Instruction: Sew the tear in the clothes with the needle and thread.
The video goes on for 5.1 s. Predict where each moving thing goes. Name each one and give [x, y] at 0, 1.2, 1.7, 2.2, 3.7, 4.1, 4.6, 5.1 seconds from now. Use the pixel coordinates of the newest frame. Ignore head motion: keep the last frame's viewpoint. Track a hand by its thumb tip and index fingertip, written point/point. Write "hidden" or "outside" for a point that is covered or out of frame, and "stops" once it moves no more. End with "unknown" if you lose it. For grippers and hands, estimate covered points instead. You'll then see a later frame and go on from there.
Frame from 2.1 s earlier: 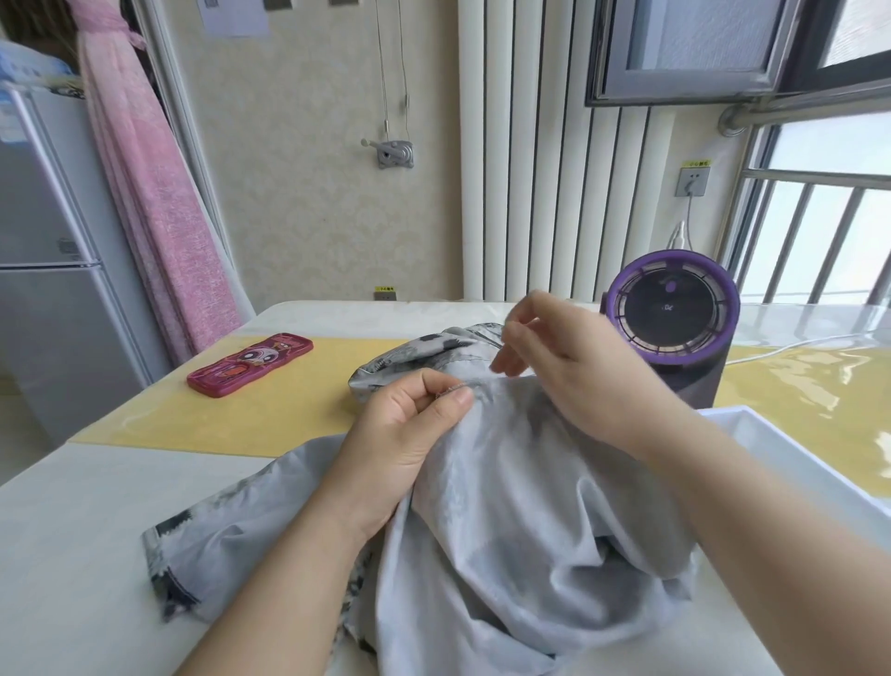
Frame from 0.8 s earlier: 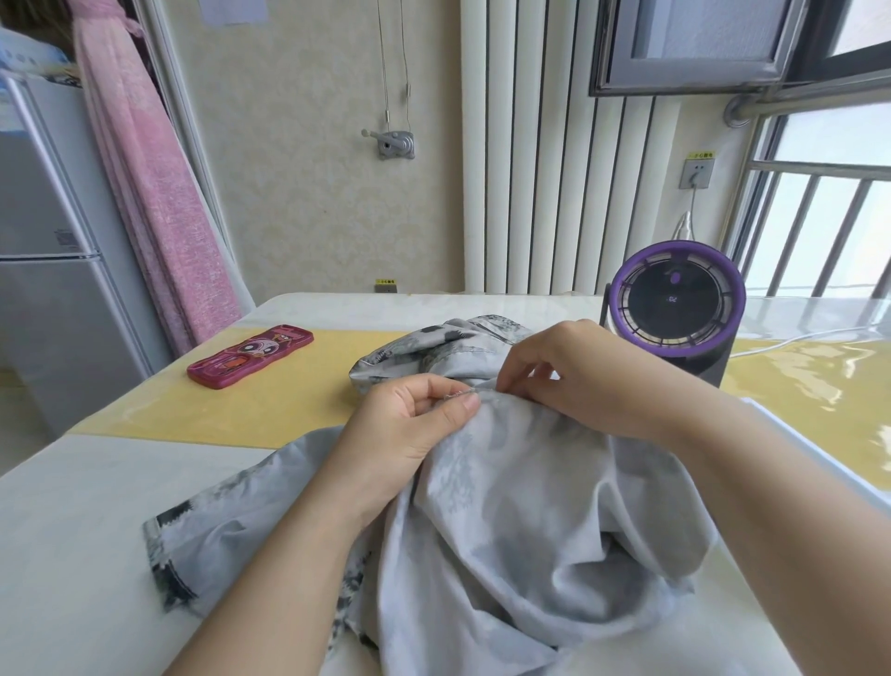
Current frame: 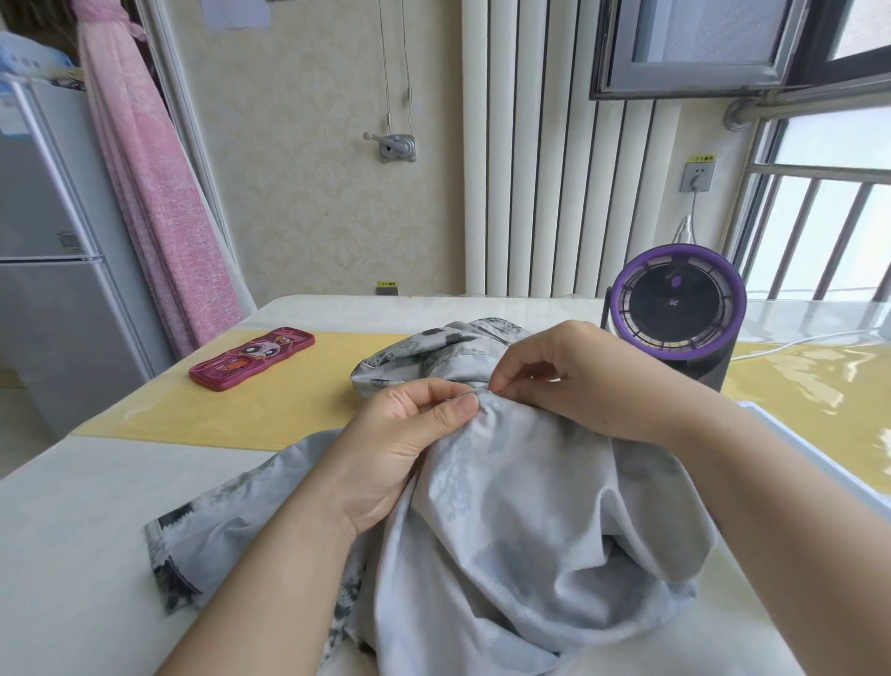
sewing needle with white thread: [483, 389] [526, 258] [493, 361] [516, 350] [535, 351] [538, 347] [547, 340] [548, 345]
left hand: [474, 408]/[484, 409] [455, 389]/[458, 393] [468, 389]/[467, 392] [463, 388]/[461, 392] [462, 398]/[463, 395] [459, 402]/[455, 388] [460, 399]/[454, 397] [448, 392]/[448, 404]
right hand: [497, 387]/[484, 395] [513, 277]/[521, 281] [463, 397]/[486, 406] [480, 405]/[506, 414] [520, 379]/[538, 382] [521, 375]/[539, 377] [529, 371]/[549, 377] [530, 377]/[547, 381]

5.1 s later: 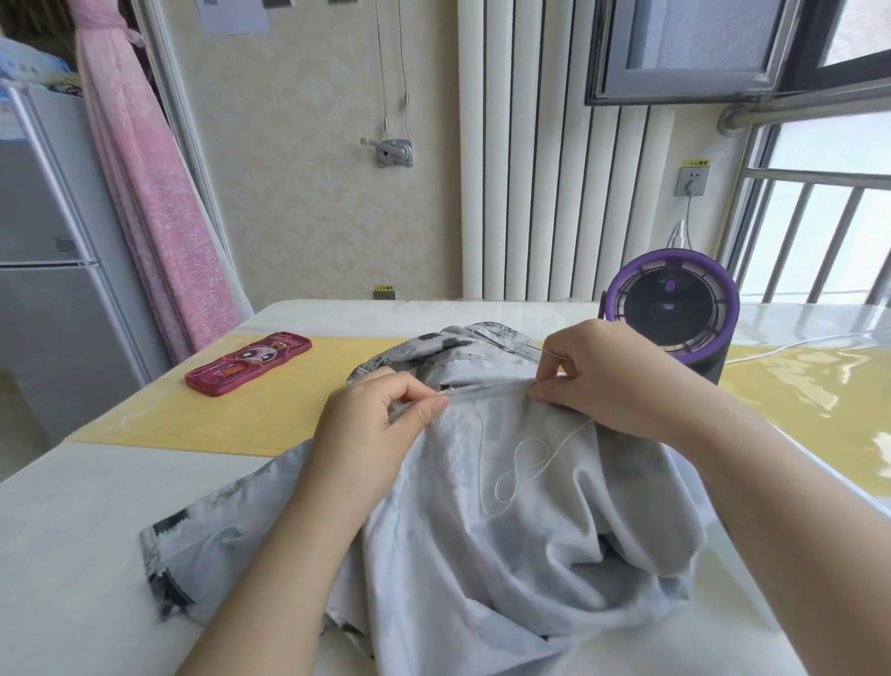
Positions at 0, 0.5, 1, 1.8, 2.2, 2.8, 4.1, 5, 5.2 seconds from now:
sewing needle with white thread: [543, 350] [542, 354] [531, 362] [470, 402] [469, 401] [463, 386] [569, 260] [518, 324] [489, 356]
left hand: [444, 396]/[443, 409] [472, 412]/[462, 397] [455, 394]/[462, 395] [451, 392]/[455, 399] [453, 391]/[457, 399] [452, 382]/[459, 381] [465, 389]/[475, 389] [474, 390]/[469, 390] [470, 392]/[473, 398]
right hand: [525, 381]/[542, 386] [524, 382]/[541, 387] [518, 359]/[533, 365] [479, 389]/[477, 411] [480, 387]/[477, 409] [465, 379]/[474, 383] [550, 261]/[543, 312] [518, 310]/[511, 357] [491, 355]/[522, 390]

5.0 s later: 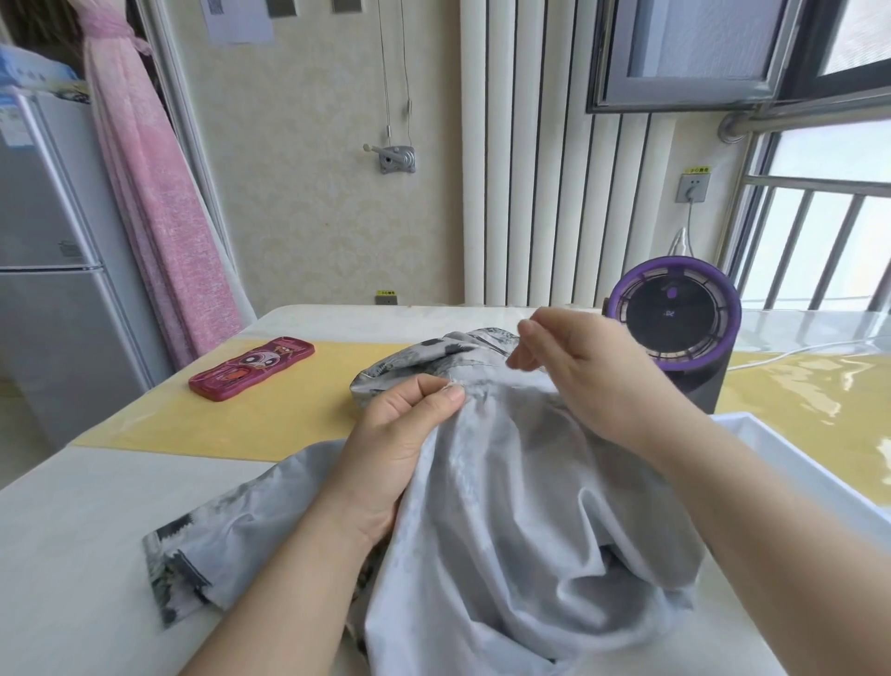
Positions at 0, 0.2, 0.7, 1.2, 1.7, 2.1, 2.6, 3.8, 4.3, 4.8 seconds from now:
sewing needle with white thread: [521, 330] [492, 363] [487, 374] [486, 389] [478, 390] [462, 381] [445, 366] [465, 395] [477, 347] [505, 367]
left hand: [478, 397]/[473, 396] [473, 399]/[476, 404] [467, 403]/[469, 400] [469, 398]/[473, 399] [466, 400]/[472, 400] [462, 394]/[472, 391] [465, 394]/[473, 389] [458, 391]/[462, 393] stops
right hand: [521, 317]/[514, 363] [495, 362]/[525, 396] [507, 370]/[480, 359] [499, 377]/[482, 381] [498, 384]/[483, 393] [479, 378]/[464, 384] [458, 384]/[456, 389] [445, 399]/[470, 409] [478, 343]/[484, 362] [457, 399]/[485, 409]

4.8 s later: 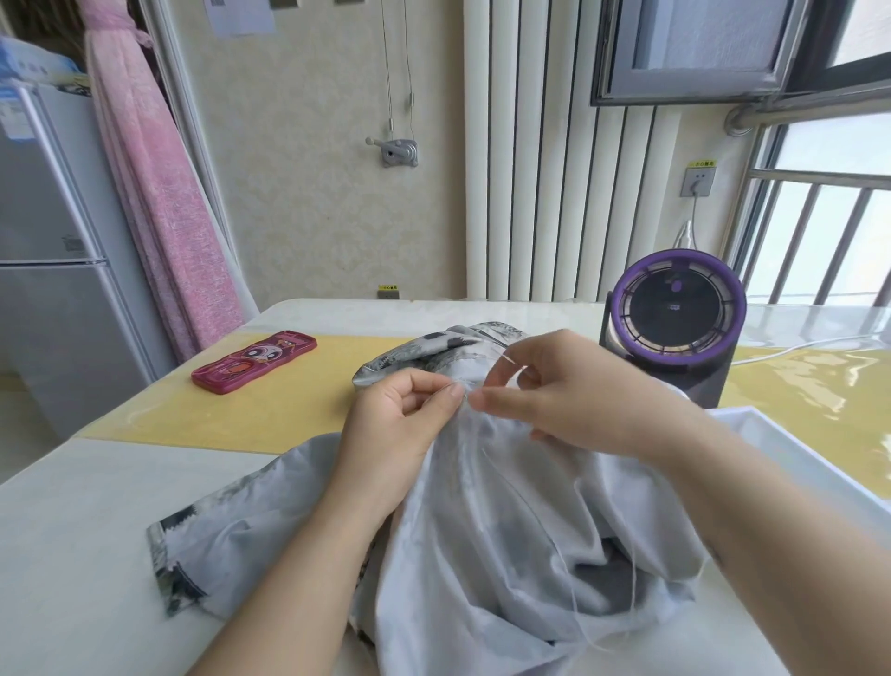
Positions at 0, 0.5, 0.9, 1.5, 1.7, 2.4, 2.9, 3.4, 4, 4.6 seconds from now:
sewing needle with white thread: [508, 360] [498, 336] [505, 346] [533, 357] [534, 315] [472, 407] [470, 406] [470, 408] [472, 403] [451, 386]
left hand: [459, 385]/[459, 387] [457, 386]/[458, 387] [459, 384]/[460, 382] [466, 405]/[470, 409] [459, 404]/[463, 405] [450, 396]/[458, 402] [451, 394]/[457, 399] [454, 395]/[458, 398] [458, 392]/[465, 393] [446, 373]/[453, 376]
right hand: [459, 391]/[488, 401] [461, 370]/[477, 389] [493, 370]/[494, 372] [520, 391]/[532, 391] [525, 335]/[522, 328] [474, 404]/[479, 424] [478, 396]/[482, 418] [477, 401]/[482, 423] [482, 397]/[484, 419] [461, 402]/[454, 424]

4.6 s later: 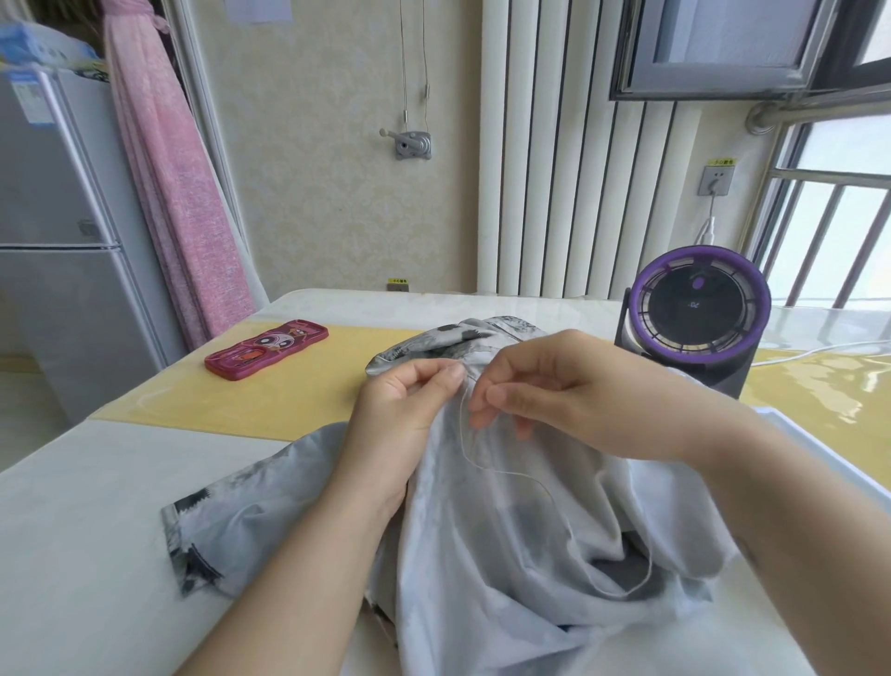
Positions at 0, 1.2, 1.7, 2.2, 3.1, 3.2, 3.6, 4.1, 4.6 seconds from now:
grey patterned garment: [503, 489] [506, 488] [505, 489] [505, 485] [508, 489] [512, 488] [499, 516] [493, 519] [479, 504]
sewing needle with white thread: [471, 376] [555, 283] [540, 311] [502, 334] [487, 323] [489, 308] [478, 288] [495, 254] [491, 374]
left hand: [463, 364]/[471, 367] [477, 372]/[492, 368] [478, 376]/[487, 377] [491, 370]/[488, 372] [494, 375]/[497, 379] [495, 383]/[493, 369] [457, 422]/[450, 435] [434, 374]/[420, 408] [399, 440]/[402, 444]
right hand: [480, 392]/[473, 414] [548, 302]/[555, 331] [541, 321]/[541, 343] [503, 342]/[518, 354] [497, 333]/[513, 344] [500, 317]/[518, 331] [492, 297]/[508, 308] [524, 267]/[530, 281] [505, 369]/[521, 383]

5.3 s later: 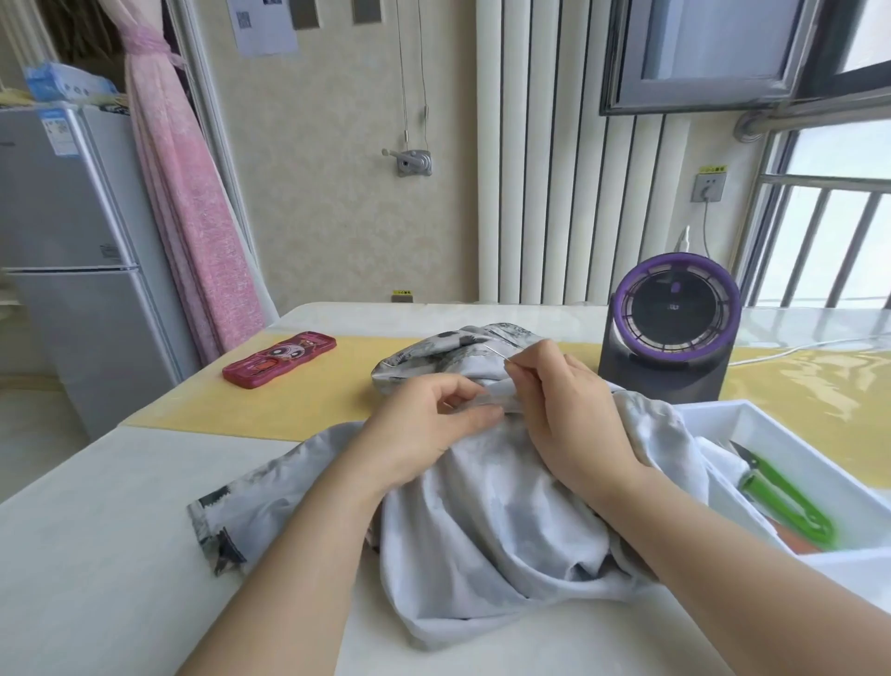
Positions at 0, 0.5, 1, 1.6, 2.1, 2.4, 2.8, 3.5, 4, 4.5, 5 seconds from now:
sewing needle with white thread: [500, 355] [493, 327] [509, 384] [500, 382] [490, 382] [476, 376] [467, 385] [479, 345] [492, 298] [487, 354] [494, 307]
left hand: [506, 412]/[504, 404] [488, 396]/[493, 396] [488, 398]/[493, 401] [483, 397]/[489, 398] [481, 396]/[491, 402] [475, 390]/[483, 390] [467, 379]/[477, 376] [450, 378]/[455, 378] [456, 385]/[459, 388] [453, 381]/[458, 383] [451, 378]/[456, 382]
right hand: [513, 361]/[517, 368] [501, 329]/[499, 342] [536, 363]/[506, 382] [531, 373]/[497, 389] [513, 368]/[488, 385] [504, 370]/[472, 380] [464, 391]/[460, 387] [463, 369]/[472, 385] [478, 302]/[495, 322] [452, 387]/[475, 393] [446, 347]/[463, 364]

